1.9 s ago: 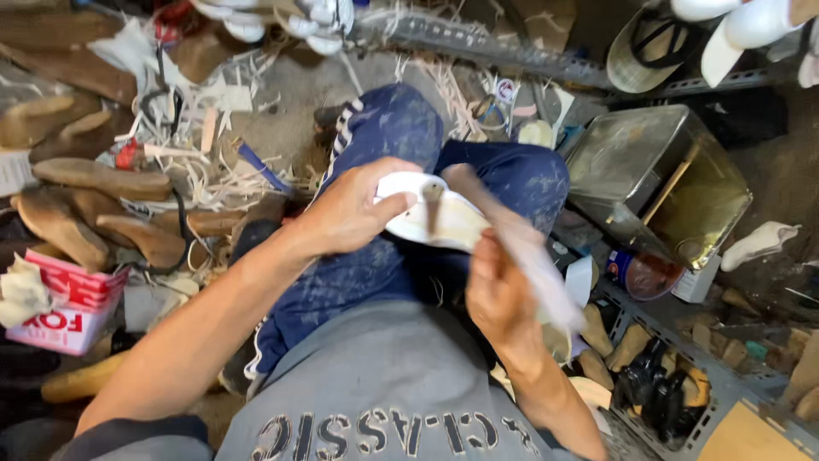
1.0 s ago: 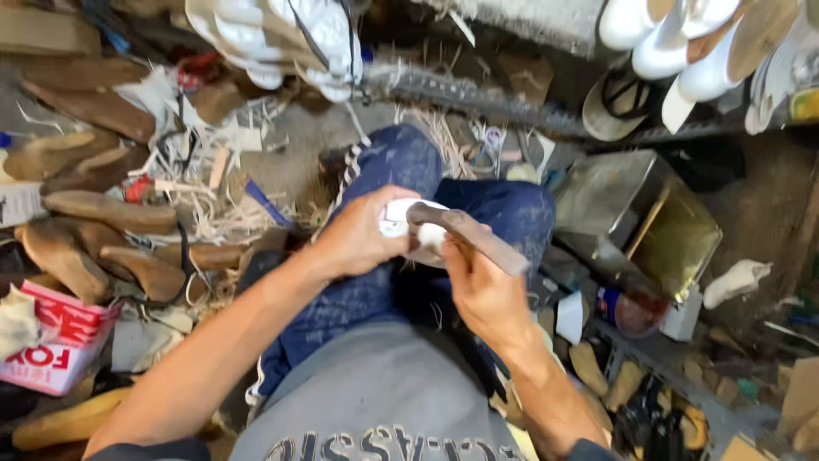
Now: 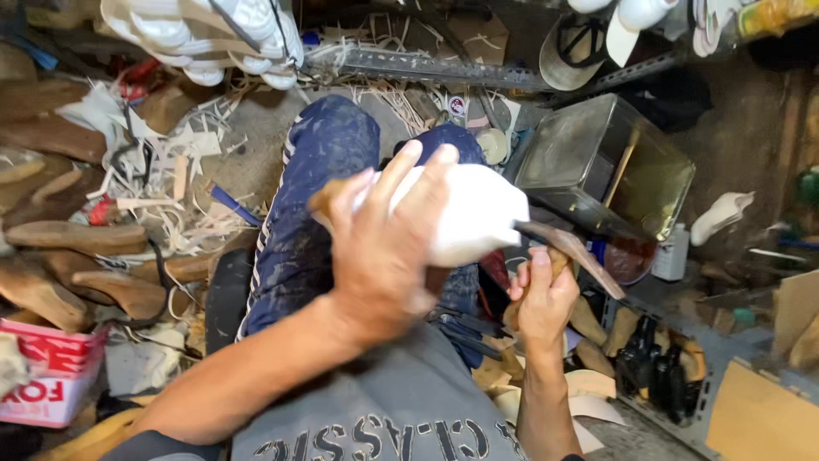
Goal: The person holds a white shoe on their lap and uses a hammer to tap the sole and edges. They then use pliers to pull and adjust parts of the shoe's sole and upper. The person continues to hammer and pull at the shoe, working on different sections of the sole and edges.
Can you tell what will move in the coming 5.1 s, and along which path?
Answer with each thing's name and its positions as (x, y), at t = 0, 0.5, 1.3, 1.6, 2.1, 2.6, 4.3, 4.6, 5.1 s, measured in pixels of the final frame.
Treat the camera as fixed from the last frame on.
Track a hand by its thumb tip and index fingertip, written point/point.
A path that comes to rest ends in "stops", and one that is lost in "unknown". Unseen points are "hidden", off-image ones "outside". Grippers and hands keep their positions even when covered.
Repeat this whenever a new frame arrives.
white shoe on wooden last: (429, 215) (422, 201) (408, 206) (411, 204) (419, 202) (413, 201) (341, 178) (361, 193) (365, 191)
cobbler's hammer: (566, 254) (535, 267) (511, 167) (505, 232) (515, 262) (498, 246) hidden hidden hidden
left hand: (447, 234)/(437, 173) (437, 237)/(427, 194) (435, 242)/(419, 205) (430, 228)/(418, 198) (432, 212)/(412, 190) (430, 216)/(409, 200) (291, 153)/(354, 124) (306, 167)/(373, 161) (305, 164)/(378, 164)
right hand: (542, 255)/(530, 256) (520, 272)/(513, 263) (489, 187)/(489, 165) (484, 236)/(491, 218) (492, 260)/(493, 254) (497, 251)/(491, 236) outside (437, 101)/(438, 81) (446, 131)/(449, 129)

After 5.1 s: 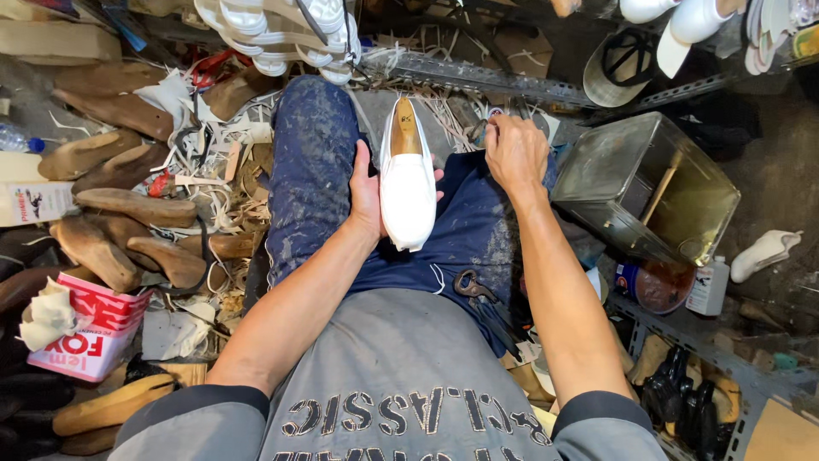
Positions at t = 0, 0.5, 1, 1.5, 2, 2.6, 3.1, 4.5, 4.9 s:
white shoe on wooden last: (407, 175) (412, 173) (411, 171) (415, 171) (412, 169) (414, 169) (442, 172) (444, 176) (448, 177)
black-handled lasting pliers: (484, 305) (484, 305) (484, 305) (484, 305) (484, 305) (484, 305) (478, 306) (514, 263) (562, 274)
left hand: (356, 143)/(422, 152) (359, 138)/(428, 145) (357, 138)/(427, 143) (358, 135)/(436, 139) (359, 135)/(432, 139) (380, 141)/(437, 149) (435, 158)/(420, 112) (410, 135)/(419, 119) (448, 130)/(443, 122)
right hand: (490, 127)/(492, 126) (493, 125)/(494, 124) (493, 124)/(493, 123) (493, 124)/(493, 122) (493, 124)/(493, 123) (516, 120)/(509, 107) (485, 320)/(489, 310) (506, 280)/(478, 269) (562, 292)/(521, 273)

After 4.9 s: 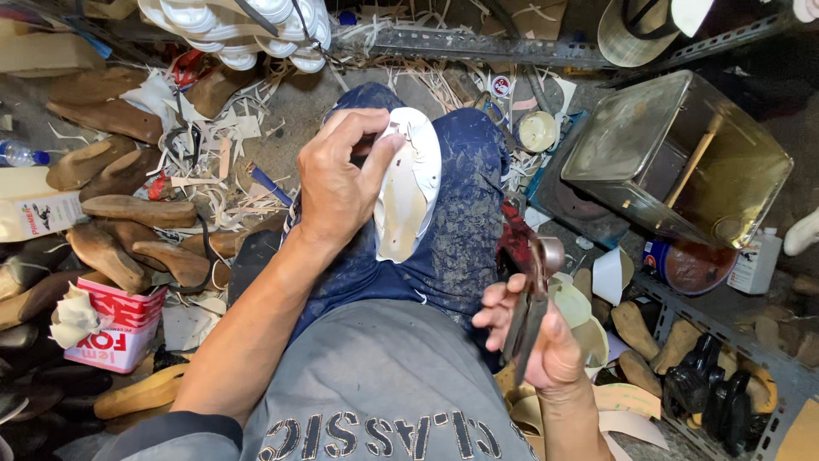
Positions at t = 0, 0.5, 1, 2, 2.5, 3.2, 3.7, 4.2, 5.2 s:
white shoe on wooden last: (407, 186) (451, 195) (454, 219) (419, 183) (445, 192) (444, 201) (448, 209) (444, 199) (402, 238)
black-handled lasting pliers: (531, 301) (504, 255) (539, 267) (464, 235) (487, 223) (500, 250) (500, 263) (493, 251) (441, 342)
left hand: (397, 134)/(390, 126) (462, 216)/(465, 163) (490, 237)/(508, 188) (411, 166)/(407, 163) (428, 186)/(427, 185) (446, 224)/(467, 171) (456, 234)/(476, 186) (450, 220)/(471, 175) (384, 279)/(399, 242)
right hand: (542, 312)/(500, 285) (508, 286)/(504, 260) (573, 311)/(566, 277) (472, 255)/(458, 260) (514, 261)/(523, 282) (502, 275)/(502, 300) (503, 281)/(494, 296) (496, 270)/(489, 287) (468, 322)/(463, 314)

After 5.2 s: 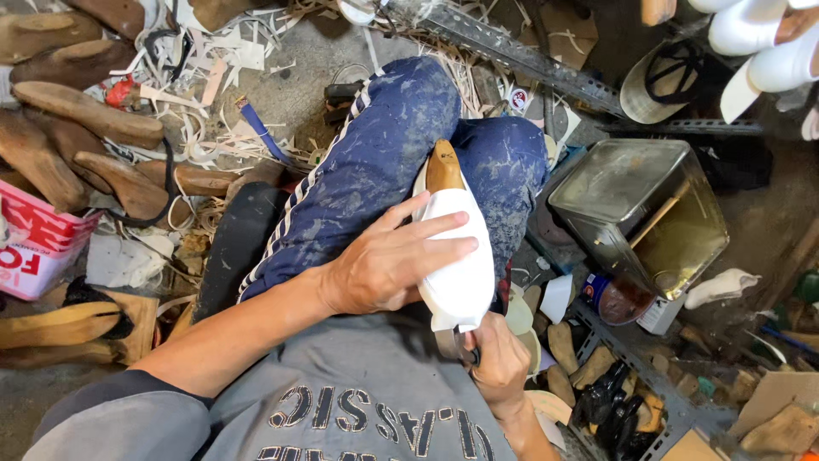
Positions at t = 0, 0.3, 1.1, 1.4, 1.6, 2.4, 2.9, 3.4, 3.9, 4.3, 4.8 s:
white shoe on wooden last: (453, 241) (507, 182) (490, 200) (491, 205) (489, 211) (495, 206) (494, 200) (482, 202) (461, 230) (468, 234) (493, 196)
black-handled lasting pliers: (461, 348) (498, 326) (527, 277) (528, 279) (518, 272) (502, 261) (504, 259) (485, 256) (465, 293) (474, 297) (459, 308)
left hand: (440, 283)/(467, 250) (515, 207)/(526, 154) (480, 224)/(521, 162) (477, 231)/(520, 172) (472, 235)/(523, 181) (483, 225)/(528, 198) (481, 221)/(522, 169) (469, 222)/(512, 179) (467, 270)/(488, 228) (475, 268)/(493, 230) (503, 200)/(519, 176)
right hand: (480, 330)/(475, 322) (498, 345)/(479, 347) (526, 301)/(493, 295) (528, 303)/(499, 303) (527, 292)/(498, 286) (497, 280)/(479, 292) (500, 277)/(484, 299) (479, 269)/(466, 288) (463, 302)/(459, 311) (470, 304)/(469, 310) (552, 286)/(566, 236)

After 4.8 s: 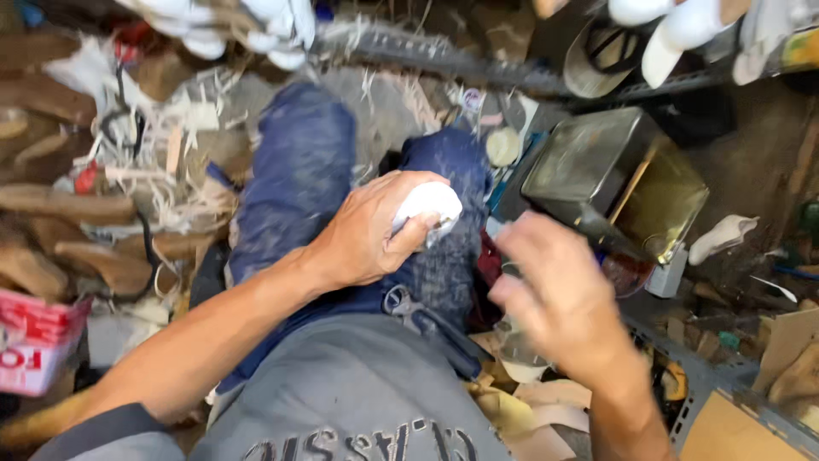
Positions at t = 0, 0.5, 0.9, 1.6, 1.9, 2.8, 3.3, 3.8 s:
white shoe on wooden last: (422, 211) (382, 219) (396, 224) (396, 228) (401, 223) (383, 234) (362, 211) (354, 207)
cobbler's hammer: hidden hidden (543, 237) (496, 251) (553, 216) (606, 211) hidden hidden
left hand: (431, 214)/(444, 186) (418, 178)/(431, 144) (426, 194)/(442, 147) (426, 224)/(449, 133) (427, 220)/(450, 159) (452, 265)/(483, 217) (365, 258)/(365, 229) (317, 177)/(383, 160)

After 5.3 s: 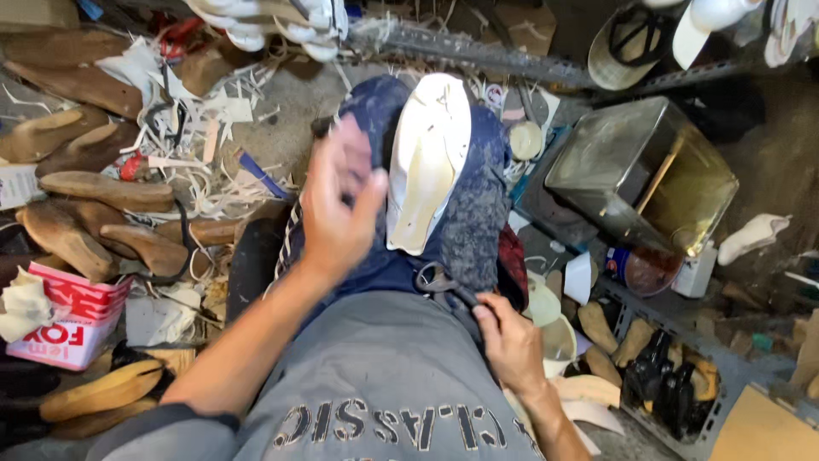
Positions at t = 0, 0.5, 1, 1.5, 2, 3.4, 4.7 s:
white shoe on wooden last: (426, 163) (468, 184) (478, 200) (469, 184) (466, 196) (468, 179) (454, 192)
black-handled lasting pliers: (458, 295) (520, 239) (529, 233) (561, 233) (531, 234) (512, 204) (537, 239)
left hand: (391, 189)/(369, 148) (479, 190)/(490, 145) (468, 226)/(510, 169) (476, 199)/(486, 149) (475, 223)/(511, 158) (464, 177)/(464, 175) (484, 212)/(500, 193)
right hand: (483, 313)/(482, 303) (514, 268)/(491, 260) (556, 253)/(531, 251) (573, 263)/(553, 267) (571, 270)/(555, 222) (529, 221)/(515, 239) (573, 265)/(545, 225)

